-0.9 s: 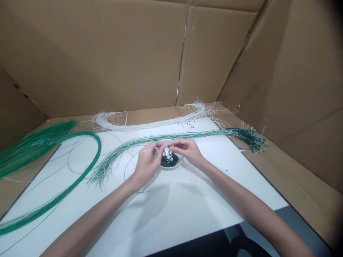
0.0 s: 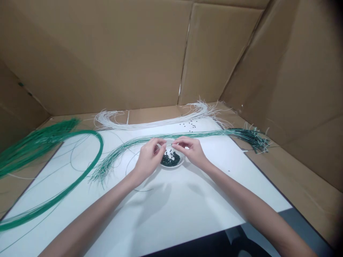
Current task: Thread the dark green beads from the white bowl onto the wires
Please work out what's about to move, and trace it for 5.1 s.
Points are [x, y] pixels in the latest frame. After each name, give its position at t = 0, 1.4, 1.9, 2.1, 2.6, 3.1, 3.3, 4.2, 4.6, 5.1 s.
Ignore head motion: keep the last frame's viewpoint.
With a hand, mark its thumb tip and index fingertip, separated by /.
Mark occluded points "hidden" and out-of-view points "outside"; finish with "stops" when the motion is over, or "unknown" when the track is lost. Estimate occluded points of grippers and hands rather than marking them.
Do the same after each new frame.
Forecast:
single thin green wire: [128, 165] [127, 166] [126, 181] [126, 181] [126, 181] [128, 185] [126, 170] [126, 173] stops
dark green bead: [171, 145] [165, 145] [161, 141] [161, 141] [161, 140] hidden hidden hidden hidden hidden
left hand: [165, 146]/[167, 146] [162, 146]/[165, 149] [160, 142]/[161, 145] [159, 142]/[161, 144] [158, 142]/[159, 144] [166, 148]/[169, 143] [161, 148]/[166, 150] [159, 148]/[161, 149] [161, 152]/[163, 154] [160, 156]/[163, 157]
right hand: [173, 145]/[172, 146] [172, 148]/[171, 142] [176, 141]/[176, 142] [177, 140]/[176, 142] [178, 139]/[178, 141] [173, 143]/[173, 146] [169, 150]/[166, 143] [167, 156]/[165, 158] [172, 150]/[167, 149] [172, 154]/[173, 151]

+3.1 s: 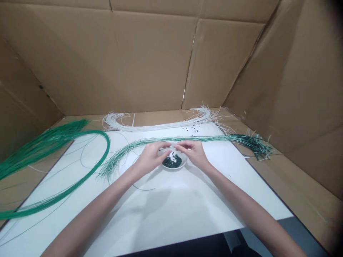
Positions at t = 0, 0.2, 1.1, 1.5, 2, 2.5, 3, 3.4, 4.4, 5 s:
single thin green wire: [133, 183] [131, 169] [131, 171] stops
dark green bead: hidden hidden hidden [172, 151] [174, 155] [174, 155] [173, 155] [173, 155] [169, 158] hidden
left hand: [169, 150]/[172, 146] [165, 150]/[169, 152] [163, 149]/[164, 151] [164, 154]/[166, 155] [164, 157]/[167, 158] [165, 159]/[168, 159] [165, 159]/[167, 159] [164, 159]/[167, 159] [166, 162]/[170, 160] [163, 160]/[166, 154]
right hand: [176, 146]/[176, 148] [172, 152]/[170, 145] [170, 158]/[168, 159] [174, 152]/[170, 151] [175, 156]/[176, 153] [174, 157]/[176, 154] [174, 157]/[176, 154] [174, 156]/[175, 154] [172, 160]/[171, 159] [173, 158]/[172, 158]

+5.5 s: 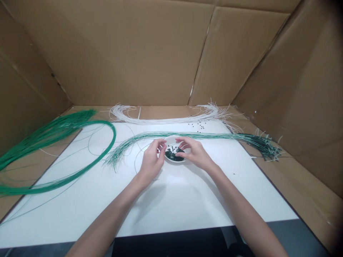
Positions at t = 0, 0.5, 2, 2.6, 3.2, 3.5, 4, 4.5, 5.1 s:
left hand: [165, 148]/[167, 143] [163, 147]/[165, 143] [170, 151]/[173, 152] [171, 152]/[174, 153] [172, 153]/[174, 153] stops

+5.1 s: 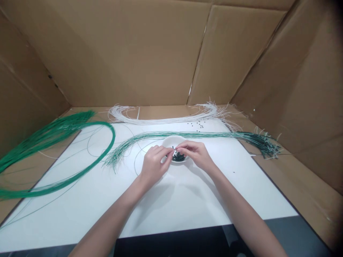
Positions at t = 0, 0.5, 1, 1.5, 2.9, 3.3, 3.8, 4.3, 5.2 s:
left hand: [172, 154]/[175, 153] [171, 153]/[174, 153] [160, 148]/[169, 149] [160, 141]/[167, 139] [164, 143]/[167, 147] [169, 150]/[170, 148] [170, 151]/[171, 151] stops
right hand: [178, 150]/[176, 150] [178, 148]/[176, 149] [177, 157]/[172, 156] [176, 148]/[174, 151] [178, 146]/[177, 142] [179, 145]/[178, 141] [179, 146]/[178, 143] [179, 146]/[178, 143] [177, 148]/[177, 146]

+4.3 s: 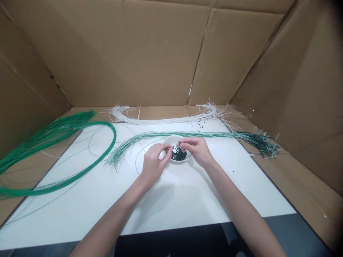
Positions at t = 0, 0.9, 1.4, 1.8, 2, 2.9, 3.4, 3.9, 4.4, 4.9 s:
single thin green wire: [136, 159] [136, 160] [136, 159] [136, 160] [136, 160] [138, 173] [140, 174] [137, 161] stops
left hand: [171, 150]/[172, 150] [171, 151]/[173, 150] [172, 152]/[174, 151] [167, 152]/[170, 147] [162, 149]/[166, 146] [164, 142]/[171, 147] [159, 140]/[162, 152] [172, 149]/[173, 149] [166, 147]/[166, 149] [167, 146]/[168, 149]
right hand: [180, 145]/[179, 142] [178, 147]/[177, 145] [177, 150]/[176, 147] [176, 149]/[176, 148] [176, 150]/[176, 148] [175, 148]/[172, 149] [179, 143]/[178, 145] [174, 147]/[173, 148] [173, 157]/[166, 155] [177, 148]/[172, 150]

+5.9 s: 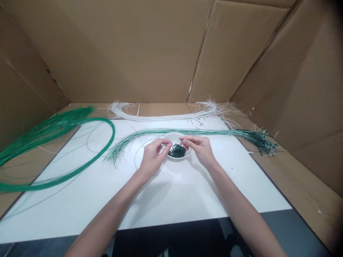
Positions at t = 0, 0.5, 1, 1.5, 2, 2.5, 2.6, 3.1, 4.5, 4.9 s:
dark green bead: [181, 141] [181, 141] [179, 143] [178, 143] [177, 143] [177, 143] [177, 143] [175, 144] [169, 139] [173, 139]
left hand: [171, 144]/[172, 146] [171, 144]/[171, 145] [170, 145]/[171, 146] [170, 145]/[172, 146] [171, 145]/[173, 147] [171, 145]/[173, 146] [171, 145]/[173, 147] [172, 147]/[174, 148] [165, 141]/[165, 142] [168, 143]/[168, 144]
right hand: [183, 141]/[179, 139] [183, 141]/[180, 140] [180, 143]/[178, 142] [180, 145]/[177, 142] [180, 144]/[176, 142] [180, 144]/[176, 142] [180, 144]/[176, 142] [178, 147]/[175, 145] [180, 141]/[179, 137] [184, 138]/[182, 136]

